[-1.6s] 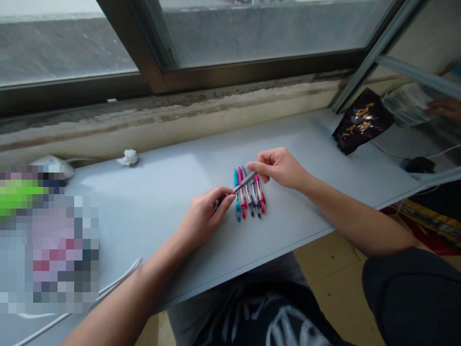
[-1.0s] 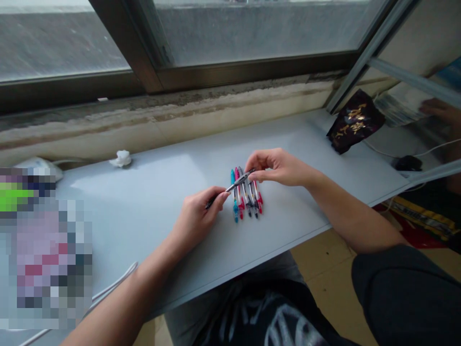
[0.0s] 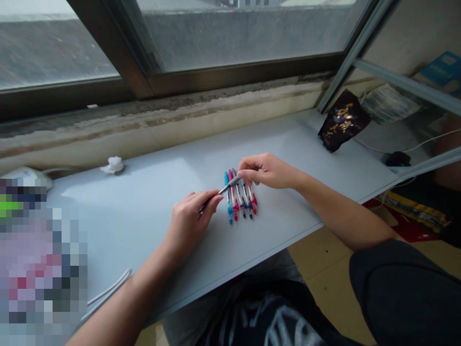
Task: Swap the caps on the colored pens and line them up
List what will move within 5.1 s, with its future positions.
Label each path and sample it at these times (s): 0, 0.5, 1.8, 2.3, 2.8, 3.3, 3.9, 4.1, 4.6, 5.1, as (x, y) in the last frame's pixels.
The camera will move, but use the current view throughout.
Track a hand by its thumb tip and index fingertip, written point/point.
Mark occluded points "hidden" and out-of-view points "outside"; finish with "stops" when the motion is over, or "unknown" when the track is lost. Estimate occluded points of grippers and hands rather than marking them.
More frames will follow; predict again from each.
gray gel pen: (223, 191) (229, 199) (216, 184) (205, 190) stops
blue gel pen: (229, 198) (229, 198) (229, 198) (224, 198) (204, 198) (205, 194) (202, 178) stops
pink gel pen: (233, 196) (233, 196) (233, 196) (233, 196) (214, 202) (211, 192) (210, 177) stops
gray gel pen: (240, 196) (240, 196) (240, 196) (240, 196) (220, 201) (216, 195) (211, 176) stops
dark gray gel pen: (246, 195) (246, 195) (246, 195) (240, 195) (225, 200) (222, 198) stops
pink gel pen: (251, 194) (251, 194) (251, 194) (244, 192) (230, 197) (225, 192) (227, 194) (226, 191) (229, 180) (239, 175)
left hand: (220, 198)/(222, 198) (231, 217)/(237, 202) (228, 214)/(229, 211) (221, 210)/(218, 210) (209, 224)/(208, 225) (212, 219)/(213, 223) (211, 212)/(212, 209) (212, 201)/(210, 199) (224, 200)/(221, 196) (218, 194)/(211, 194)
right hand: (234, 176)/(245, 185) (231, 171)/(247, 181) (241, 184)/(253, 187) (235, 185)/(245, 186) (216, 190)/(234, 191) (215, 191)/(228, 190) (215, 185)/(226, 194) (218, 182)/(225, 193) (215, 174)/(221, 176) (217, 167)/(229, 171)

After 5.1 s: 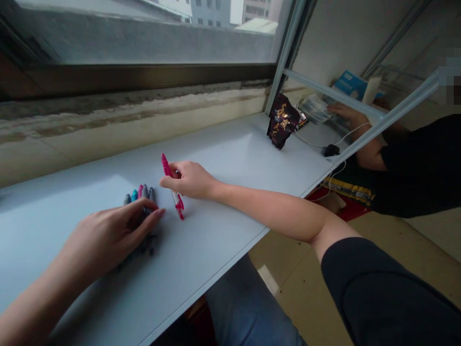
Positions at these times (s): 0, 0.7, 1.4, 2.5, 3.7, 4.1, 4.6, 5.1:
pink gel pen: (174, 188) (170, 196) (159, 196) (146, 201) (146, 199) (145, 199) (142, 206) (144, 206)
left hand: (159, 216)/(154, 217) (166, 222)/(163, 223) (146, 219)/(148, 208) (128, 215)/(139, 225) (139, 220)/(145, 217) stops
right hand: (154, 183)/(172, 186) (144, 195)/(179, 204) (146, 174)/(188, 196) (157, 196)/(166, 186) (158, 155)/(176, 159) (153, 163)/(171, 166) (149, 192)/(170, 185) (154, 182)/(177, 192)

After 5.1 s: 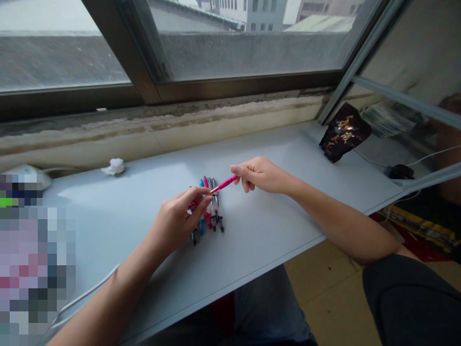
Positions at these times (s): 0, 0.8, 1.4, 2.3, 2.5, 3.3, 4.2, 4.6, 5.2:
pink gel pen: (215, 190) (217, 193) (225, 194) (230, 193) (231, 194) (232, 193) (231, 199) (231, 197) (244, 197)
left hand: (210, 199)/(210, 198) (210, 200)/(209, 200) (224, 218)/(229, 198) (232, 224)/(232, 226) (232, 224)/(231, 228) (231, 222)/(233, 226) (236, 227)/(240, 224) (235, 226)/(239, 226) (226, 217)/(211, 222)
right hand: (227, 173)/(238, 185) (229, 191)/(245, 197) (222, 172)/(235, 186) (220, 183)/(235, 186) (220, 183)/(235, 186) (220, 185)/(232, 187) (219, 190)/(235, 196) (220, 190)/(236, 195) (236, 187)/(248, 193)

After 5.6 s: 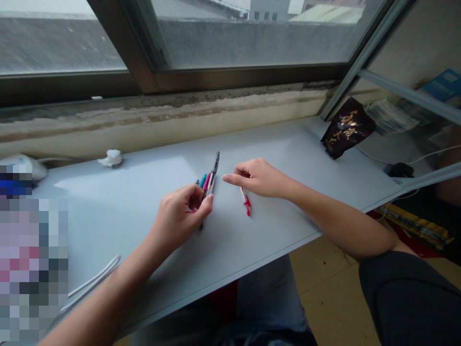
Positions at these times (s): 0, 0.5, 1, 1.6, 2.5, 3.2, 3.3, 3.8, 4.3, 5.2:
dark gray gel pen: (212, 181) (227, 183) (223, 186) (218, 182) (215, 184) (216, 182) (217, 181) (216, 184) (214, 188) (215, 192)
left hand: (211, 199)/(201, 210) (214, 199)/(217, 193) (210, 197)/(211, 205) (207, 192)/(208, 198) (205, 194)/(203, 211) (211, 196)/(206, 206) (211, 196)/(206, 205) (211, 198)/(209, 201) (211, 199)/(215, 189) (215, 198)/(215, 198)
right hand: (220, 180)/(243, 186) (218, 173)/(251, 188) (223, 187)/(239, 186) (228, 180)/(227, 165) (230, 175)/(234, 154) (229, 166)/(235, 150) (229, 164)/(237, 149) (226, 174)/(235, 159) (224, 180)/(232, 165) (222, 191)/(228, 179)

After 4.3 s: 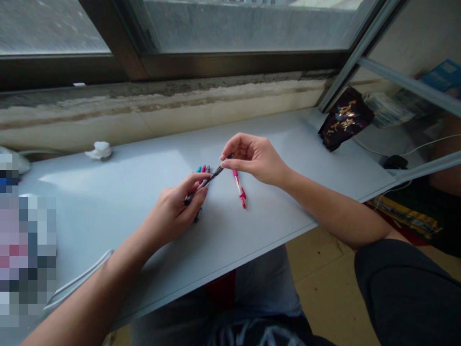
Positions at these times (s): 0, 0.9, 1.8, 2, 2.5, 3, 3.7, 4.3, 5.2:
dark gray gel pen: (208, 180) (210, 183) (211, 185) (211, 185) (210, 186) (228, 191) (222, 186) (224, 183) (221, 180)
left hand: (206, 192)/(209, 182) (209, 191)/(210, 191) (208, 192)/(205, 189) (207, 192)/(204, 190) (208, 192)/(206, 192) (227, 222)/(235, 211) (223, 214)/(221, 219) (223, 212)/(221, 216) (222, 211)/(220, 212)
right hand: (218, 171)/(226, 157) (215, 183)/(222, 171) (217, 179)/(232, 184) (216, 180)/(231, 184) (216, 179)/(239, 186) (216, 158)/(235, 170) (215, 168)/(227, 169) (216, 175)/(228, 178) (216, 187)/(222, 183)

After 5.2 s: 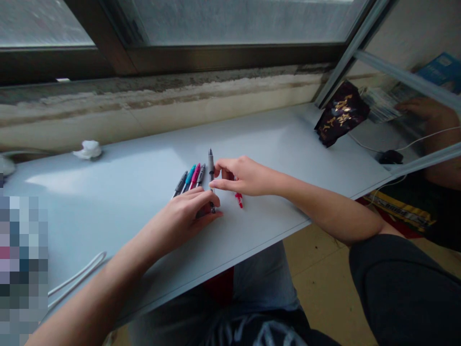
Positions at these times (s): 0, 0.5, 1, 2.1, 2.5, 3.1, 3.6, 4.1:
gray gel pen: (200, 178) (200, 178) (200, 178) (200, 178) (199, 183) (202, 177) (216, 180) (212, 179)
dark gray gel pen: (212, 180) (216, 182) (219, 182) (232, 189) (234, 194) stops
left hand: (217, 210)/(215, 211) (218, 211)/(218, 214) (218, 210)/(218, 217) (215, 201)/(222, 189) (200, 191)/(192, 187) (202, 187)/(197, 189) (207, 196)/(208, 188) (200, 192)/(204, 194)
right hand: (210, 186)/(216, 182) (209, 183)/(221, 183) (211, 180)/(222, 181) (221, 181)/(220, 177) (223, 182)/(221, 177) (203, 181)/(220, 181) (202, 169)/(238, 187) (209, 182)/(223, 178)

